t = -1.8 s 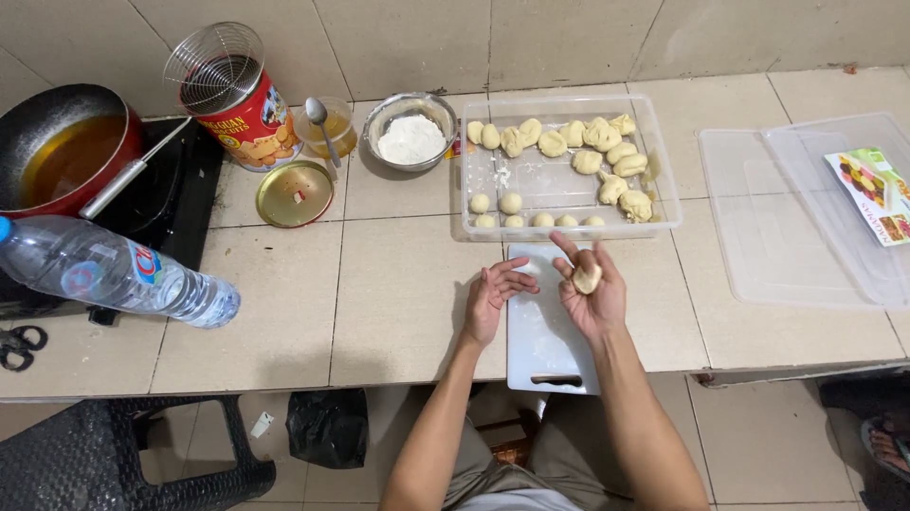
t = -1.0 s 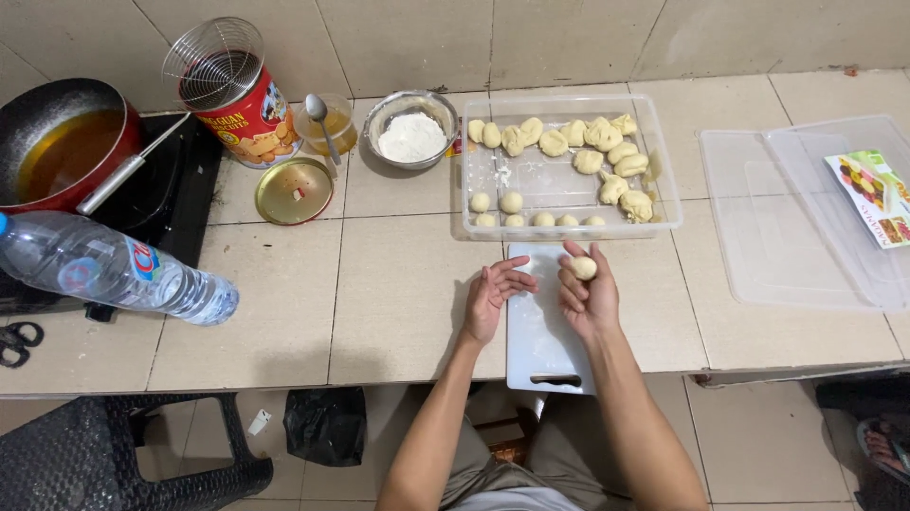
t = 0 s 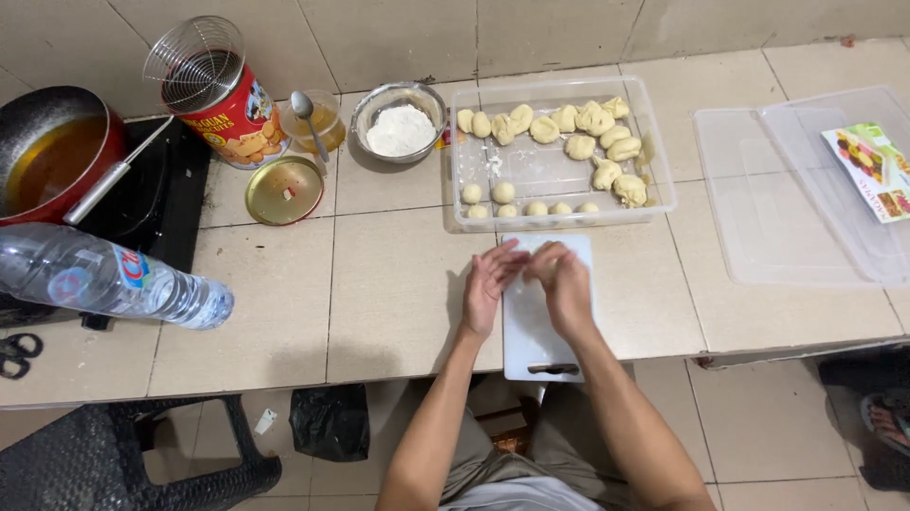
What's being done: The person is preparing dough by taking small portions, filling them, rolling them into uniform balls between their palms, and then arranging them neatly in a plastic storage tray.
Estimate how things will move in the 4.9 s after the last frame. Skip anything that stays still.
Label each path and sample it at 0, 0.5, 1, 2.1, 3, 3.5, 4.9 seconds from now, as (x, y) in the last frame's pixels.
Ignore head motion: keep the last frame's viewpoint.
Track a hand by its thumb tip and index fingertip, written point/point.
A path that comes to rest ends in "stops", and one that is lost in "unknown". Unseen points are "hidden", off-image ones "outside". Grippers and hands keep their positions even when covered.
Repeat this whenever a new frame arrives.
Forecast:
smooth round dough ball: (564, 279) (562, 293) (545, 307) (567, 305) (541, 331) (542, 343) (548, 345)
left hand: (471, 255)/(514, 239) (508, 297)/(563, 249) (476, 298)/(499, 233) (500, 306)/(545, 219) (456, 312)/(484, 213) (428, 322)/(464, 219) (442, 375)/(486, 251)
right hand: (578, 250)/(529, 270) (600, 282)/(580, 209) (552, 332)/(564, 238) (658, 305)/(665, 211) (626, 355)/(608, 237) (606, 371)/(549, 262) (614, 344)/(579, 235)

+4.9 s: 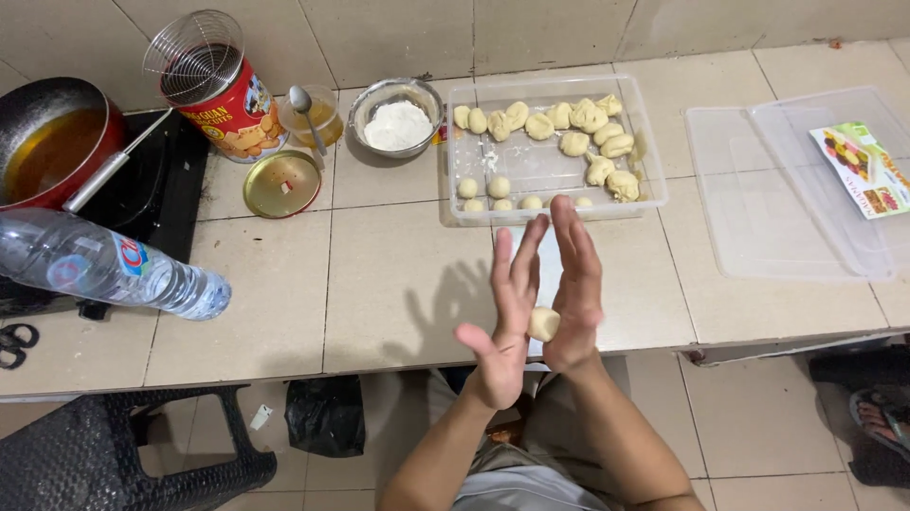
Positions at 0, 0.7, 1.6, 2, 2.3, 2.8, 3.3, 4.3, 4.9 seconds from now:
smooth round dough ball: (543, 324) (571, 302) (520, 316) (560, 313) (528, 332) (577, 330) (599, 330) (527, 287) (558, 174)
left hand: (441, 351)/(484, 233) (492, 352)/(538, 256) (437, 308)/(460, 197) (459, 383)/(540, 246) (454, 342)/(501, 220) (490, 377)/(569, 259) (489, 391)/(566, 274) (526, 289)/(483, 250) (463, 271)/(467, 254)
right hand: (607, 323)/(574, 219) (669, 252)/(646, 184) (587, 374)/(525, 268) (640, 314)/(630, 205) (614, 401)/(594, 285) (684, 367)/(696, 262) (734, 351)/(732, 255) (519, 322)/(506, 270) (554, 192)/(547, 174)

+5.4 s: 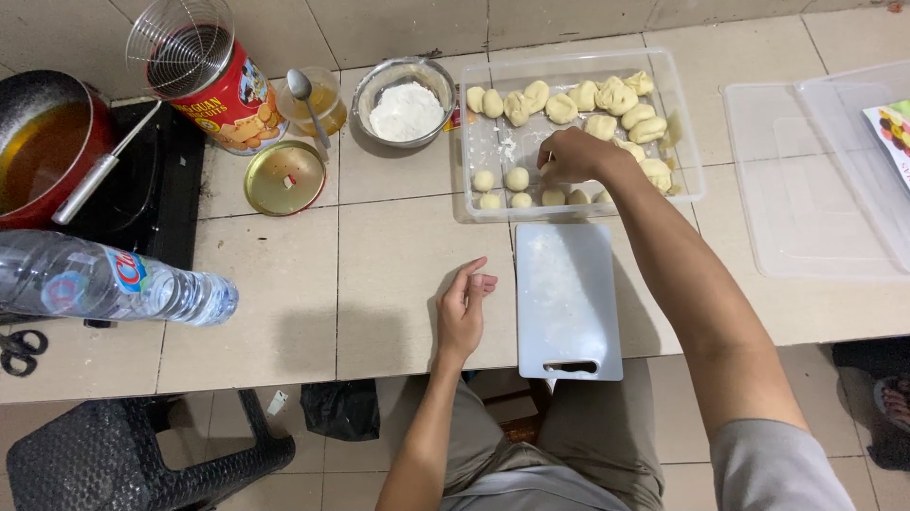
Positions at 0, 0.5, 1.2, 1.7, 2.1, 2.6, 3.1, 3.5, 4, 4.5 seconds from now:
lumpy dimpled dough piece: (516, 108) (516, 108) (516, 108) (516, 108) (509, 108) (569, 113) (627, 173) (601, 189) (601, 210) (569, 140)
left hand: (474, 276)/(484, 261) (472, 275)/(486, 263) (469, 273)/(489, 266) (476, 277)/(492, 271) (476, 278)/(493, 272) (474, 276)/(488, 272) (477, 278)/(490, 273) (481, 281)/(492, 276) (488, 286)/(496, 280) (489, 287)/(498, 282)
right hand: (548, 184)/(545, 172) (547, 187)/(541, 174) (548, 185)/(541, 178) (501, 130)/(511, 84) (508, 126)/(516, 99) (585, 93)/(564, 94) (673, 118)/(614, 171) (576, 198)/(568, 161) (613, 192)/(567, 181) (559, 139)/(552, 123)

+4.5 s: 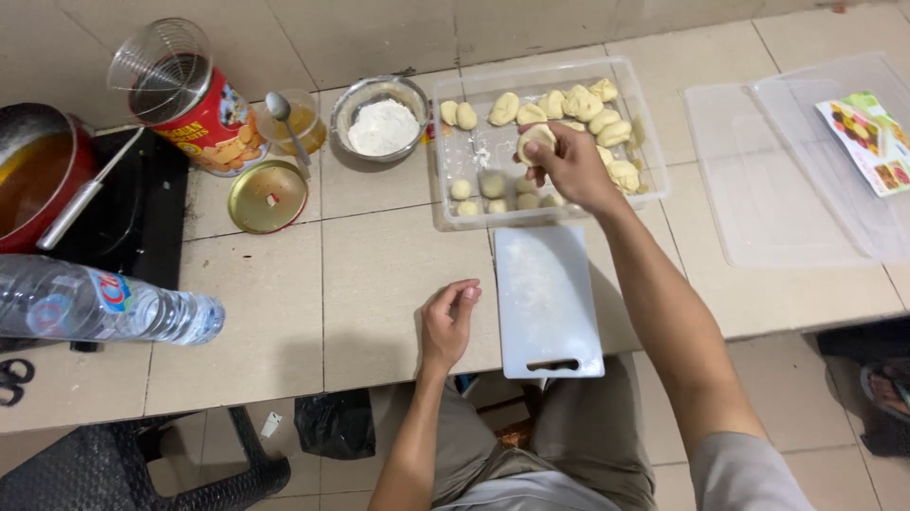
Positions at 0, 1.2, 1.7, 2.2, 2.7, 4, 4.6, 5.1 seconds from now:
lumpy dimpled dough piece: (536, 143) (488, 121) (493, 110) stops
creased oval dough piece: (503, 109) hidden hidden (506, 98) (552, 120) hidden (559, 268) (552, 269)
left hand: (470, 288)/(479, 284) (469, 280)/(477, 279) (468, 281)/(475, 278) (469, 282)/(476, 278) (472, 284)/(478, 280) (473, 286)/(480, 282) (558, 287)/(531, 243) (556, 284)/(530, 231)
right hand: (527, 144)/(520, 129) (492, 136)/(498, 110) (499, 123)/(511, 111) (502, 107)/(504, 98) (557, 102)/(548, 106) (547, 135)/(557, 184) (584, 222)/(551, 246) (586, 219)/(539, 255)

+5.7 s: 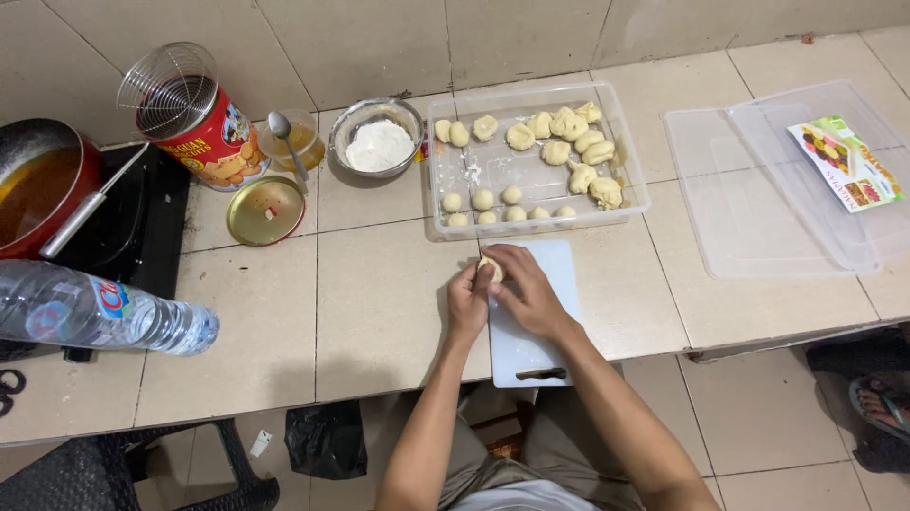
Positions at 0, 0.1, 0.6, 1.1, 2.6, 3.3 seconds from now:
creased oval dough piece: (491, 270) (482, 270) (564, 239) (553, 258) (487, 245) (484, 250)
left hand: (488, 263)/(498, 273) (492, 270)/(494, 287) (494, 258)/(511, 270) (517, 265)/(512, 239) (480, 245)/(481, 225) (498, 252)/(493, 237)
right hand: (486, 285)/(480, 250) (479, 287)/(473, 253) (551, 217)/(537, 245) (536, 231)/(530, 270) (502, 252)/(496, 236) (487, 263)/(487, 238)

